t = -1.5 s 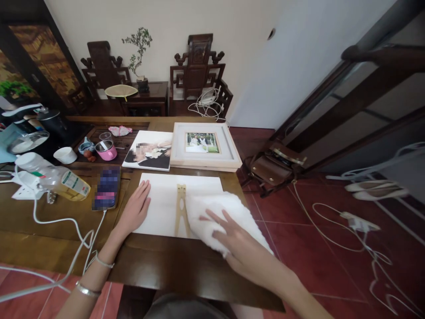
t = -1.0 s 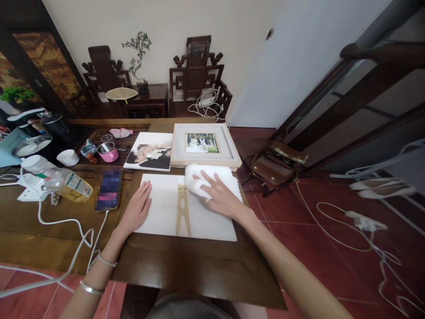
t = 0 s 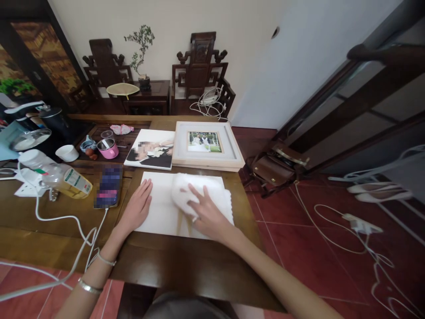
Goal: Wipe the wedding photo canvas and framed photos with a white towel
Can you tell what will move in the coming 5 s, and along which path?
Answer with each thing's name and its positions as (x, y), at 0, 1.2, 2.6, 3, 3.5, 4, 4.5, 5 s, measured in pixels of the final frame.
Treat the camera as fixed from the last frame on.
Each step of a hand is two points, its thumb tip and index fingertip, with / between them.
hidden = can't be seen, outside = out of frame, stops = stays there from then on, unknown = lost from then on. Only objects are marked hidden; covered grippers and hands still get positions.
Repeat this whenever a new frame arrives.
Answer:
white towel: (201, 198) (187, 200) (185, 213) (166, 182) (221, 194) (220, 201) (224, 234) (211, 195)
right hand: (196, 217)/(182, 209) (180, 223)/(167, 212) (176, 240)/(163, 231) (148, 182)/(148, 184) (217, 205)/(209, 202) (218, 215)/(211, 215) (234, 269)/(219, 271) (204, 210)/(195, 207)

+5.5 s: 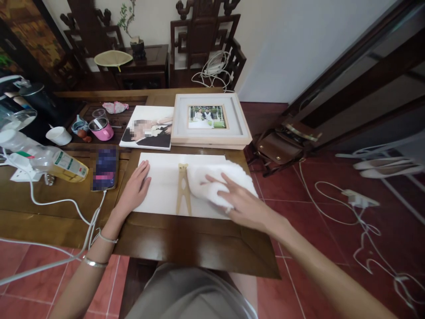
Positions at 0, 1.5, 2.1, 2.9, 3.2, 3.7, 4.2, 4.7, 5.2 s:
white towel: (220, 184) (229, 220) (195, 184) (183, 187) (180, 189) (167, 203) (172, 165) (200, 166) (227, 210)
left hand: (152, 178)/(153, 163) (152, 176)/(154, 163) (150, 176)/(153, 163) (150, 176)/(154, 163) (150, 176)/(154, 163) (134, 168)/(144, 159) (151, 175)/(157, 165) stops
right hand: (224, 205)/(213, 207) (236, 246)/(226, 247) (191, 207)/(176, 200) (173, 213)/(161, 203) (176, 212)/(162, 202) (162, 233)/(148, 226) (157, 164)/(156, 170) (184, 156)/(188, 164) (230, 235)/(220, 236)

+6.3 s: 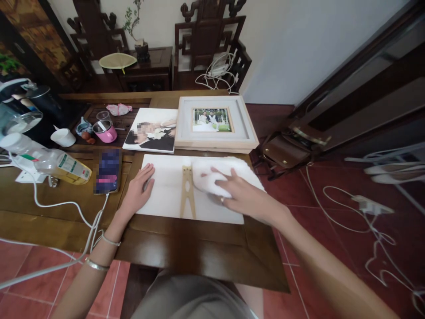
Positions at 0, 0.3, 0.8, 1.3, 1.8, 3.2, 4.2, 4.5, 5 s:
white towel: (224, 179) (220, 167) (232, 206) (206, 186) (201, 176) (189, 184) (183, 174) (168, 165) (228, 188)
right hand: (226, 204)/(214, 205) (214, 181)/(206, 180) (240, 230)/(225, 233) (204, 211)/(187, 203) (196, 190)/(185, 187) (181, 212)/(168, 200) (168, 176)/(169, 180) (155, 162)/(156, 164) (233, 211)/(226, 213)

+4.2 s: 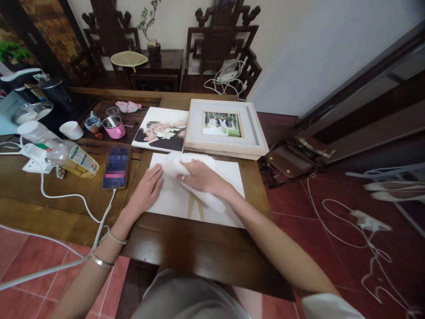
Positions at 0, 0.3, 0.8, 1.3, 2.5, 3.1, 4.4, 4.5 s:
white towel: (193, 175) (177, 165) (237, 192) (235, 182) (230, 176) (239, 196) (209, 181) (208, 199)
right hand: (178, 175)/(178, 179) (165, 160)/(166, 163) (241, 215)/(234, 216) (229, 189)/(225, 194) (225, 188)/(214, 188) (229, 204)/(222, 206) (198, 196)/(186, 186) (202, 226)/(186, 214)

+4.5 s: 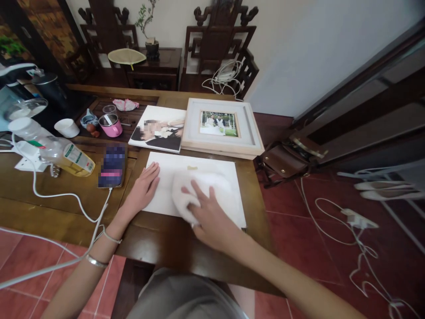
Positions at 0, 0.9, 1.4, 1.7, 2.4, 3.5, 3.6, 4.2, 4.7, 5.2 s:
white towel: (205, 198) (194, 219) (189, 173) (188, 217) (174, 195) (215, 174) (230, 178) (231, 180) (239, 228) (227, 174)
left hand: (160, 179)/(164, 168) (159, 179)/(164, 168) (157, 179)/(163, 166) (157, 179)/(163, 168) (141, 170)/(150, 158) (160, 181)/(164, 169) stops
right hand: (198, 225)/(182, 213) (182, 250)/(168, 232) (173, 181)/(167, 172) (173, 250)/(161, 230) (157, 223)/(147, 209) (202, 166)/(202, 169) (218, 170)/(217, 175) (224, 187)/(221, 189) (257, 265)/(241, 268) (218, 177)/(215, 181)

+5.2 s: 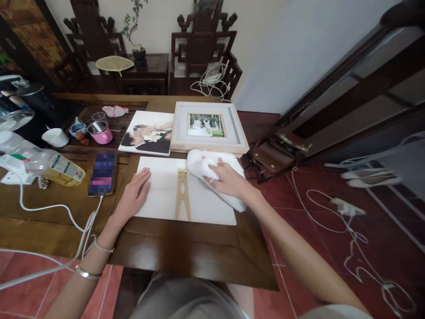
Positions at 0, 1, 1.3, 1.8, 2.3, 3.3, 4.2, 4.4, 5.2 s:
white towel: (216, 175) (219, 175) (230, 227) (211, 176) (212, 216) (202, 207) (192, 183) (187, 172) (183, 180)
right hand: (207, 178)/(206, 182) (212, 178)/(210, 181) (245, 256)/(231, 258) (201, 177)/(196, 177) (225, 241)/(209, 247) (207, 228)/(197, 237) (192, 206)/(171, 199) (184, 190)/(167, 183) (174, 194)/(162, 189)

